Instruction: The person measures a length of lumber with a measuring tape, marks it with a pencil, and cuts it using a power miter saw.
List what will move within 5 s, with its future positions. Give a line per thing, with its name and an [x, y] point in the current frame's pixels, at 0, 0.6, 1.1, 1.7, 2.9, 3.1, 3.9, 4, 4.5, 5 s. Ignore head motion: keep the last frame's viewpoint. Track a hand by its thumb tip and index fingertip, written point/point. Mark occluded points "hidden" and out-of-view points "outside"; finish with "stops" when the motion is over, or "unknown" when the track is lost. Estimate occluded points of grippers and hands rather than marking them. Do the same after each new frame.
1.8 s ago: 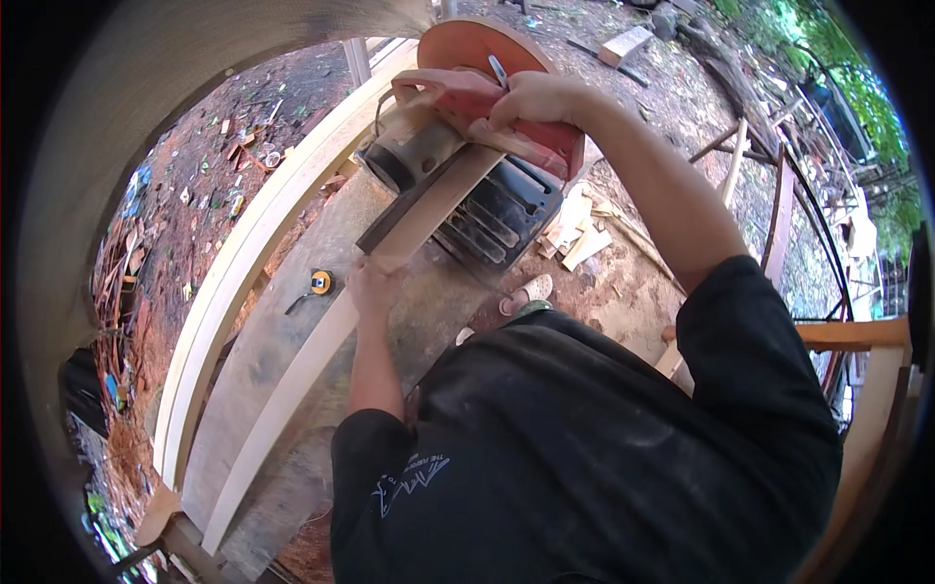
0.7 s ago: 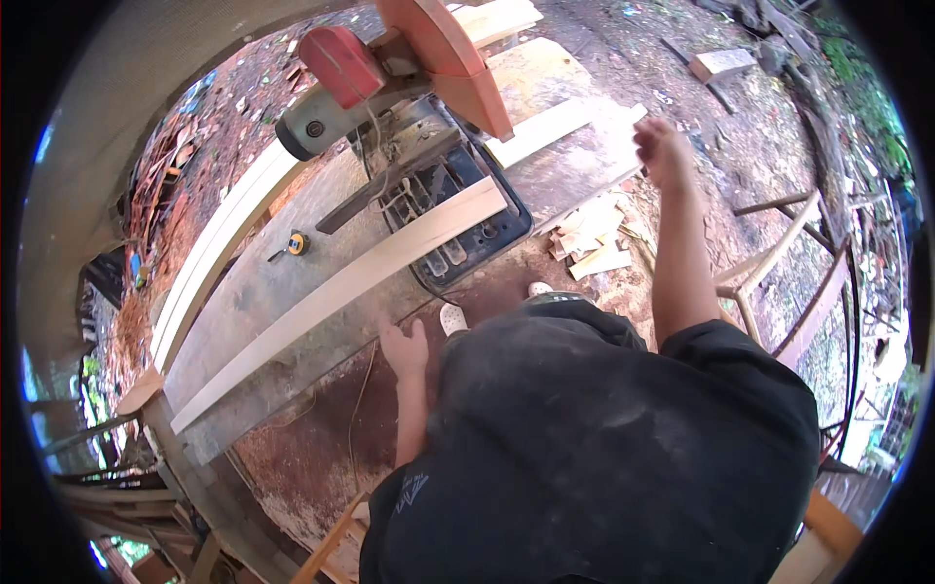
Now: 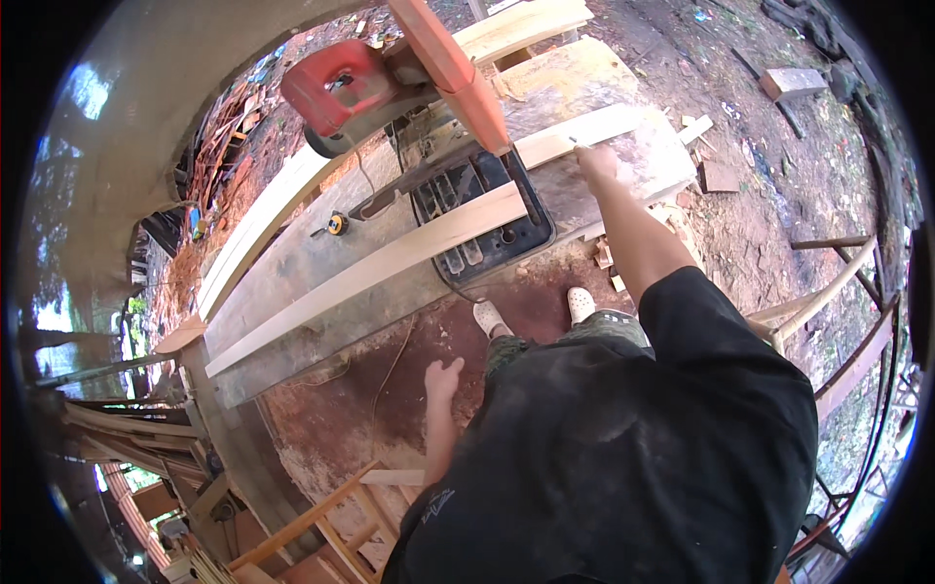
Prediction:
long pale wooden plank: [365, 274] [365, 274] [365, 274] [365, 274] [335, 365] [327, 370] [225, 509] [236, 524] outside outside
short wooden offcut: [573, 134] [582, 142] [569, 165] hidden hidden hidden hidden hidden hidden hidden
silver marking pen: [576, 143] [626, 127] [609, 141] hidden hidden hidden hidden hidden hidden hidden
left hand: [460, 359]/[440, 361] [472, 376]/[463, 382] [486, 353]/[479, 357] [480, 379]/[471, 388] [406, 340]/[411, 329] [395, 342]/[403, 332] [284, 505]/[281, 478] [287, 522]/[284, 497] outside outside
right hand: [576, 149]/[580, 151] [616, 162]/[616, 139] [601, 180]/[601, 135] [703, 384]/[714, 383] [595, 300]/[595, 311] [560, 330]/[567, 338] [455, 368]/[470, 381] [448, 370]/[463, 384] [444, 345]/[456, 364] [298, 314]/[289, 341]

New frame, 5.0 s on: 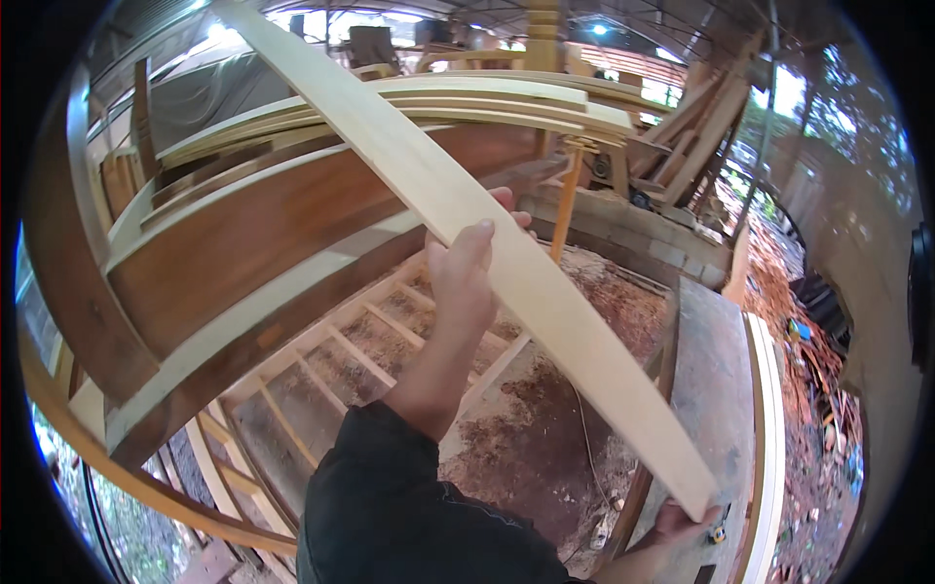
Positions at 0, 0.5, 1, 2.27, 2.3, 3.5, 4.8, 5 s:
long pale wooden plank: [460, 212] [495, 100] [370, 36] [537, 66] [535, 64] hidden hidden hidden
silver marking pen: hidden hidden hidden [659, 495] [666, 498] [642, 514] [663, 552] [653, 557]
left hand: [495, 222]/[500, 193] [384, 69]/[391, 56] [420, 6]/[411, 18] [626, 103]/[597, 90] [636, 112]/[606, 97] [675, 140]/[662, 119] [651, 488]/[651, 488] [710, 490]/[712, 493]
right hand: [718, 506]/[713, 480] [872, 338]/[865, 310] [784, 52]/[754, 69] [653, 488]/[662, 489] [662, 488]/[672, 490] [641, 505]/[650, 509] [665, 544]/[680, 555] [658, 553]/[668, 561]

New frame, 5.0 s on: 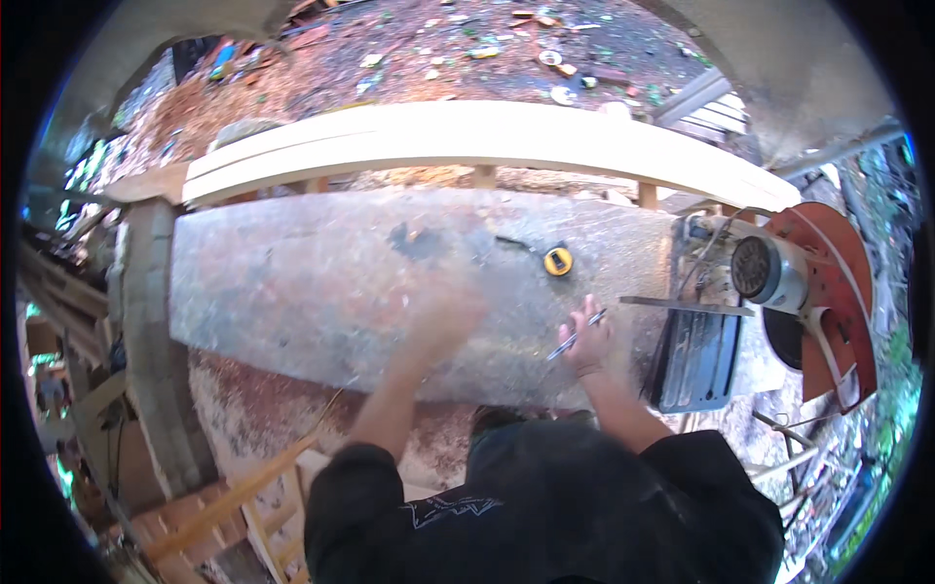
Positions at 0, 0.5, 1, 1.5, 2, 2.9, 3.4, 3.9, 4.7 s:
long pale wooden plank: hidden [513, 149] [517, 147] [589, 81] [635, 287] [427, 377] [410, 409] [538, 420] [489, 307]
silver marking pen: [576, 336] [569, 335] [566, 337] [583, 322] [699, 385] hidden hidden hidden [618, 330]
left hand: [479, 314]/[479, 300] [474, 159]/[468, 146] [458, 169]/[453, 164] [375, 97]/[337, 112] [335, 265]/[328, 255] [249, 343]/[245, 333] [316, 355]/[324, 338] [316, 362]/[339, 340] [291, 288]/[308, 284]
right hand: [567, 327]/[578, 309] [558, 331]/[569, 322] [557, 330]/[568, 322] [571, 313]/[574, 308] [701, 385]/[707, 312] [728, 428]/[708, 385] [700, 473]/[682, 438] [697, 443]/[697, 428] [612, 323]/[602, 322]

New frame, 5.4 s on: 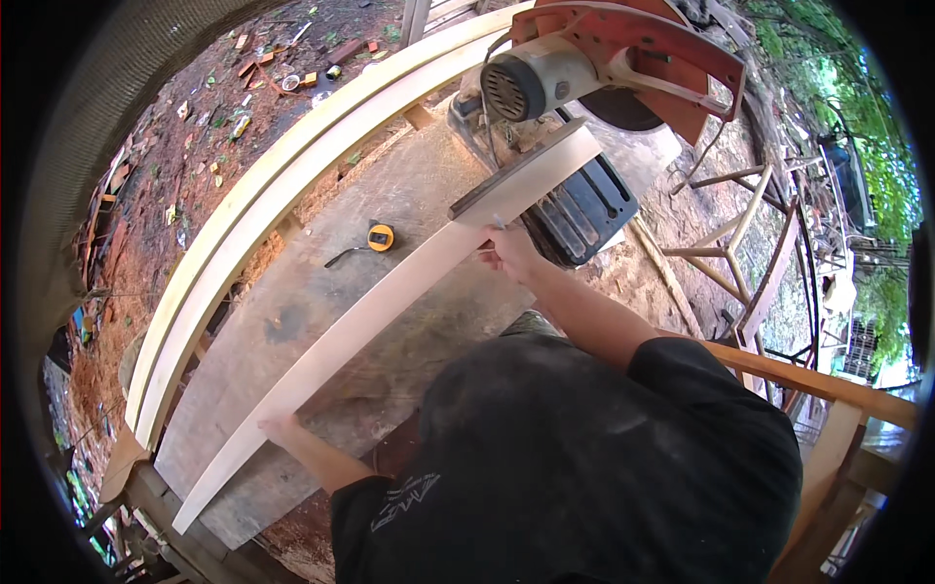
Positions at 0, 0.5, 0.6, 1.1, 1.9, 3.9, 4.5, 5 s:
long pale wooden plank: [373, 311] [373, 312] [368, 316] [384, 304] [384, 307] [422, 395] [359, 521] [175, 562]
silver marking pen: [494, 234] [626, 67] [646, 13] [675, 31] [690, 114] hidden hidden hidden
red miter saw head: [614, 70] [593, 65] [619, 59] [623, 77] [618, 106] [608, 33] stops
left hand: [254, 415]/[263, 402] [331, 310]/[323, 311] [400, 276]/[381, 270] [484, 251]/[459, 239] [482, 244]/[458, 236] [380, 397]/[381, 381] [295, 523]/[277, 486] [273, 558]/[271, 522]
right hand: [490, 225]/[483, 231] [602, 73]/[600, 44] [635, 27]/[640, 9] [660, 79]/[669, 90] [667, 151]/[659, 146] [674, 234]/[671, 223] [678, 197]/[681, 193] [684, 211]/[684, 212]

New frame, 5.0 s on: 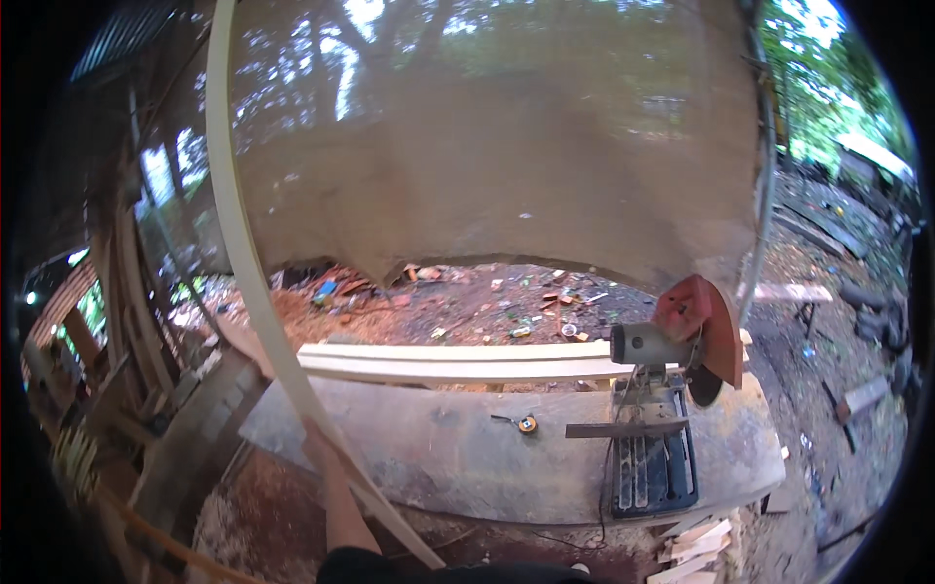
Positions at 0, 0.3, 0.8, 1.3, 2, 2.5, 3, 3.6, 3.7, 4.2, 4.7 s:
long pale wooden plank: [278, 350] [488, 308] [589, 560] [488, 528] [424, 481] stops
yellow tape measure: [527, 425] [527, 425] [527, 425] [527, 425] [527, 425] [539, 443] [529, 477] [533, 475] [525, 474] [537, 479] [548, 488]
silver marking pen: hidden hidden hidden hidden hidden [567, 519] [535, 491] [537, 490] [536, 487] [566, 500] [551, 495]
left hand: [307, 418]/[327, 423] [385, 468]/[391, 469] [465, 522]/[443, 525] [475, 496]/[451, 500] [520, 462]/[509, 460] [547, 457]/[542, 448] [522, 498]/[529, 487] [485, 470]/[488, 463] [514, 479]/[517, 476] [371, 416]/[370, 413] [459, 456]/[464, 459]
right hand: [764, 537]/[766, 540] [829, 527]/[826, 522] [855, 466]/[848, 449] [781, 498]/[774, 497] [592, 511]/[585, 523] [555, 505]/[558, 508] [527, 497]/[533, 486] [531, 492]/[542, 490] [527, 489]/[538, 487] [554, 499]/[556, 504] [550, 498]/[553, 501]

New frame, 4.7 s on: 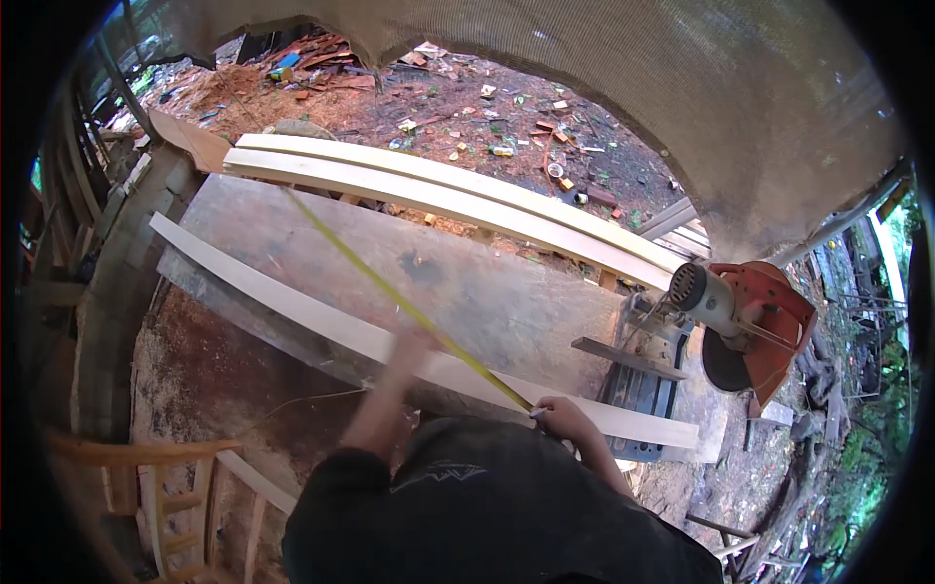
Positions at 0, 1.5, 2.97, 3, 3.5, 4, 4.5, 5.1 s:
long pale wooden plank: [380, 345] [380, 345] [380, 345] [380, 345] [380, 345] [380, 345] [380, 345] [485, 379]
yellow tape measure: [542, 413] [515, 404] [467, 383] [470, 385] [478, 394] [524, 415] [667, 451] [701, 439]
silver marking pen: [536, 413] [527, 414] [473, 387] [474, 390] [477, 400] [518, 416] [663, 448] [690, 432]
left hand: [435, 338]/[441, 340] [287, 296]/[286, 298] [267, 287]/[266, 295] [269, 288]/[268, 296] [290, 301]/[286, 306] [313, 329]/[306, 335] [537, 383]/[523, 371] [567, 411]/[558, 391]
right hand: [536, 417]/[535, 419] [520, 407]/[524, 407] [474, 386]/[475, 388] [476, 387]/[476, 388] [480, 401]/[480, 399] [521, 425]/[526, 415] [658, 456]/[665, 451] [687, 438]/[692, 433]

